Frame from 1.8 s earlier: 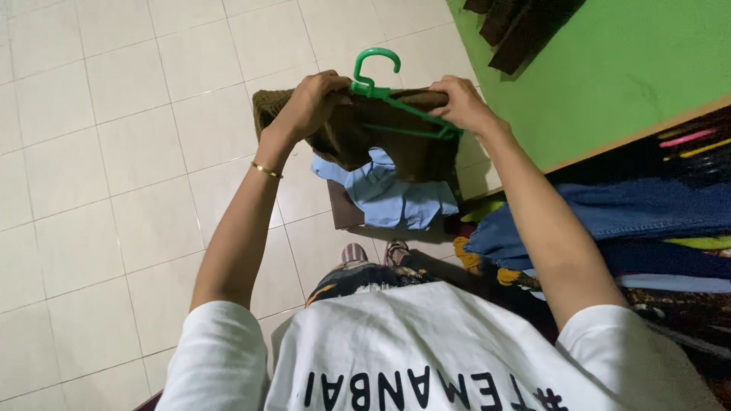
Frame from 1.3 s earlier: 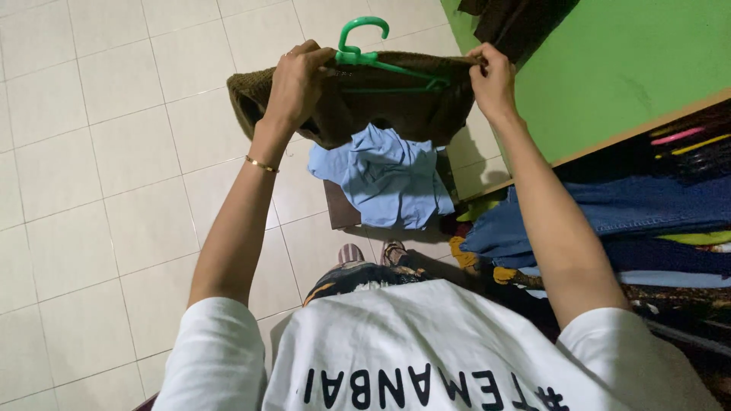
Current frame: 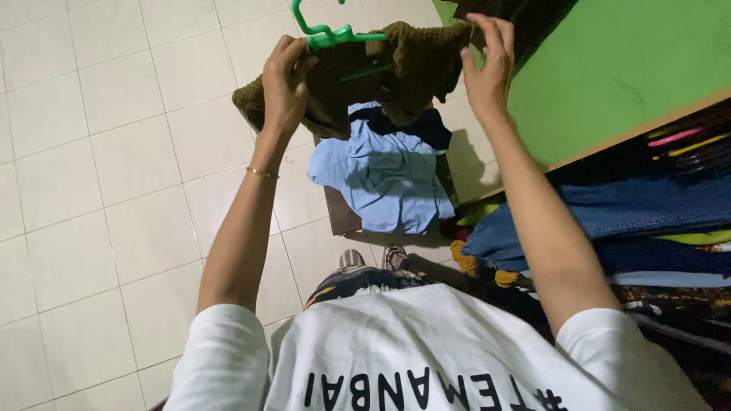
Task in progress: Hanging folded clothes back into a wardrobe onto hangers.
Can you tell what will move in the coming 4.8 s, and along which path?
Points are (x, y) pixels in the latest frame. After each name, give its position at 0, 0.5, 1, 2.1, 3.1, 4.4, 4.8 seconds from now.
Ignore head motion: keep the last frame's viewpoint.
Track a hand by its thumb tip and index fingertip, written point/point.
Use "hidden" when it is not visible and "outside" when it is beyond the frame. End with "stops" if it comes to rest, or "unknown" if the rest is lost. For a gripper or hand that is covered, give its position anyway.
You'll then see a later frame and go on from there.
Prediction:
brown knit cardigan: (365, 82) (366, 100) (363, 96) (384, 109) (379, 115) (402, 125) (425, 152)
green plastic hanger: (333, 39) (325, 42) (342, 47) (388, 46) (389, 53) (403, 76) (460, 114)
left hand: (310, 60)/(309, 49) (305, 62)/(306, 49) (324, 69)/(323, 55) (340, 62)/(346, 45) (352, 70)/(356, 54) (384, 78)/(390, 62) (446, 132)/(477, 99)
right hand: (473, 42)/(477, 17) (470, 51)/(476, 50) (449, 47)/(453, 45) (418, 60)/(416, 49) (435, 66)/(434, 62) (458, 83)/(457, 68) (507, 118)/(501, 99)

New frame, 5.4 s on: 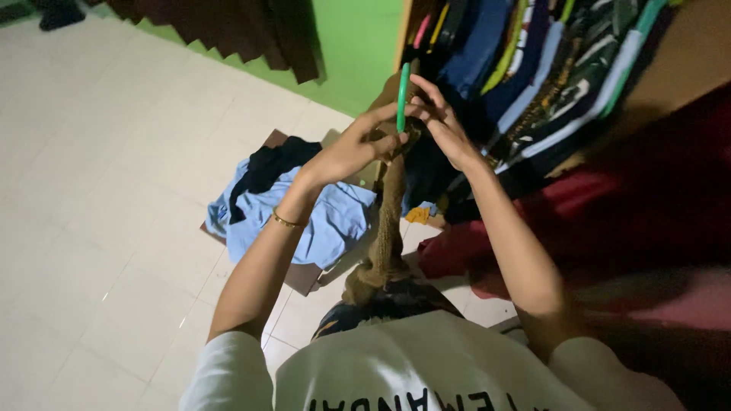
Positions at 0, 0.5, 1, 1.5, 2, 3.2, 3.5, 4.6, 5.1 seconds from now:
brown knit cardigan: (391, 188) (468, 168) (483, 170) (472, 170) (481, 120) (487, 104) (477, 106) (473, 102) (496, 102)
green plastic hanger: (402, 116) (472, 99) (474, 59) (472, 27) outside outside outside outside outside
bunch of clothes on hangers: (525, 74) (525, 74) (525, 74) (525, 74) (525, 74) (525, 74) (525, 74) (525, 74) (561, 83)
left hand: (399, 141)/(407, 104) (472, 118)/(479, 88) (478, 83)/(486, 50) (479, 56)/(487, 12) outside outside outside (526, 14)/outside (532, 36)/outside
right hand: (420, 105)/(413, 78) (490, 87)/(485, 64) (490, 67)/(485, 44) (496, 20)/outside outside (492, 13)/outside (506, 5)/outside (566, 25)/(563, 17) (562, 33)/(578, 28)

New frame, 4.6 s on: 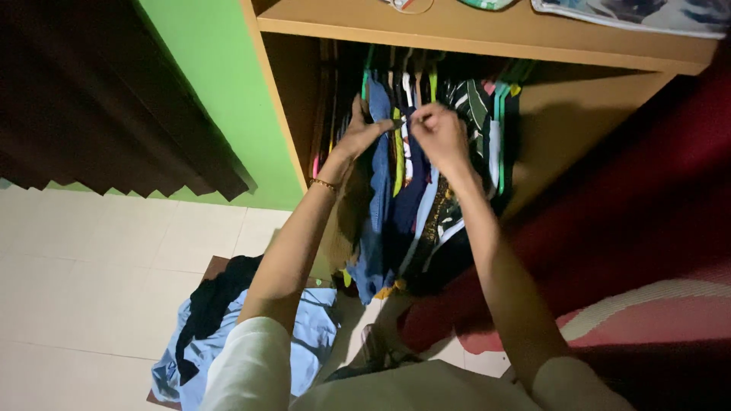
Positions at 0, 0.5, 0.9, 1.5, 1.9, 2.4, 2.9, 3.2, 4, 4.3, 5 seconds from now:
brown knit cardigan: (349, 211) (361, 211) (388, 203) (385, 202) (402, 193) stops
green plastic hanger: (367, 82) (367, 82) (407, 77) (435, 75) stops
bunch of clothes on hangers: (417, 171) (432, 179) (455, 172) (448, 182) (478, 163) stops
left hand: (392, 122)/(359, 90) (400, 138)/(377, 97) (428, 138)/(406, 98) (422, 141)/(388, 116) (385, 180)/(387, 186) (401, 159)/(394, 149) (390, 130)/(397, 132) (402, 161)/(409, 166) (381, 212)/(368, 215) (390, 216)/(387, 208) (257, 315)/(251, 303)
right hand: (418, 126)/(415, 121) (426, 127)/(438, 121) (444, 128)/(453, 128) (450, 130)/(458, 125) (441, 137)/(462, 101) (414, 150)/(416, 102) (410, 121)/(420, 89) (412, 145)/(427, 95) (409, 163)/(418, 116) (382, 185)/(382, 149) (245, 316)/(231, 308)

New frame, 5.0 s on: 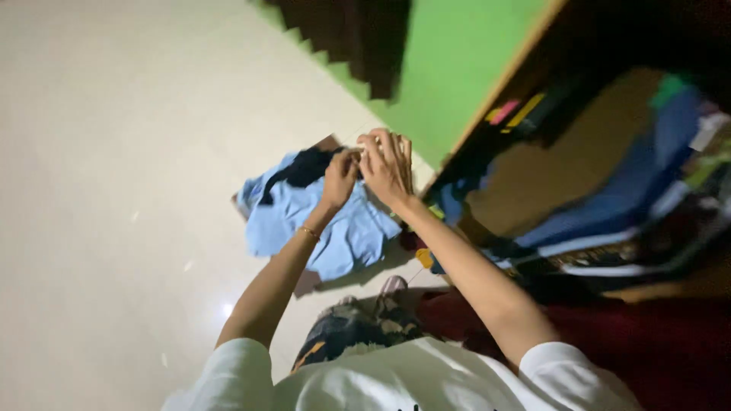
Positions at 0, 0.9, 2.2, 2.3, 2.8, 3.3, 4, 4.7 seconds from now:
black garment: (303, 169) (303, 169) (303, 169) (303, 169) (299, 167) (273, 190) (281, 184) (277, 179)
left hand: (356, 162)/(357, 150) (275, 246)/(271, 231) (292, 212)/(289, 196) (293, 213)/(289, 196) (303, 214)/(285, 188) (266, 201)/(265, 190) (256, 172)/(253, 172) (271, 172)/(268, 161)
right hand: (365, 154)/(361, 140) (330, 219)/(325, 203) (320, 192)/(322, 174) (320, 190)/(319, 179) (288, 203)/(289, 191) (276, 201)/(277, 176) (289, 140)/(281, 144) (302, 151)/(293, 144)

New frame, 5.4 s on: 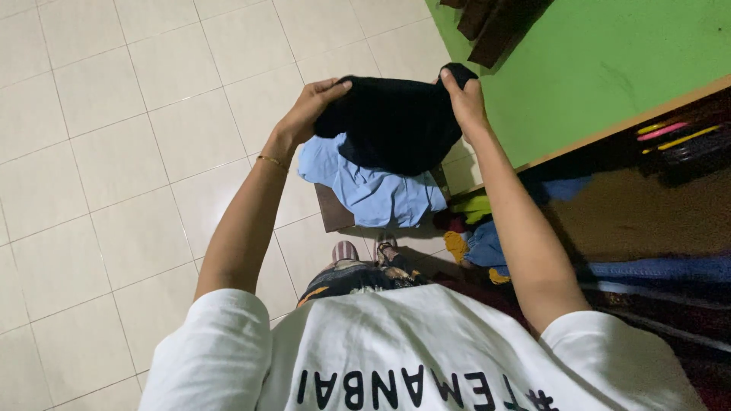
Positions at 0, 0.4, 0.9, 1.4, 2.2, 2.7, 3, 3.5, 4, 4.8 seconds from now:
black garment: (394, 121) (371, 120) (382, 106) (409, 111) (388, 99) (392, 87) (392, 103) (406, 77) (372, 111) (385, 113)
left hand: (350, 84)/(356, 90) (366, 70)/(374, 65) (386, 70)/(384, 52) (378, 99)/(376, 65) (354, 67)/(359, 54) (392, 52)/(398, 28) (371, 74)/(381, 58) (362, 116)/(367, 126) (340, 73)/(354, 64) (381, 68)/(389, 74)
right hand: (443, 71)/(436, 88) (413, 116)/(431, 82) (401, 98)/(400, 86) (430, 56)/(421, 67) (454, 69)/(450, 66) (387, 116)/(400, 88) (414, 91)/(417, 80) (444, 43)/(429, 47) (422, 118)/(422, 123) (397, 121)/(399, 110)

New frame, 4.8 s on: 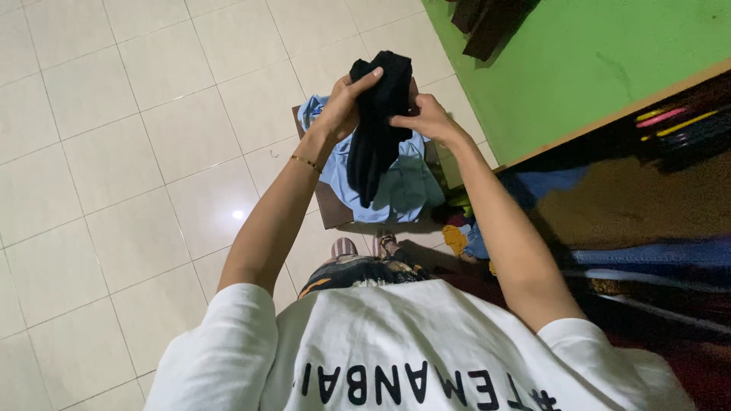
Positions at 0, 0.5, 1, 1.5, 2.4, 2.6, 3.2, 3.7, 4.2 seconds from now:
black garment: (382, 114) (394, 128) (393, 149) (385, 167) (384, 179) stops
left hand: (377, 70)/(385, 76) (351, 102)/(345, 106) (374, 127)/(377, 117) (348, 136)/(356, 134) (443, 123)/(456, 106) (525, 128)/(546, 114) outside outside outside
right hand: (393, 123)/(396, 111) (427, 74)/(420, 76) (415, 110)/(413, 104) (416, 149)/(420, 145) (486, 125)/(486, 117) (559, 132)/(559, 126) outside outside outside

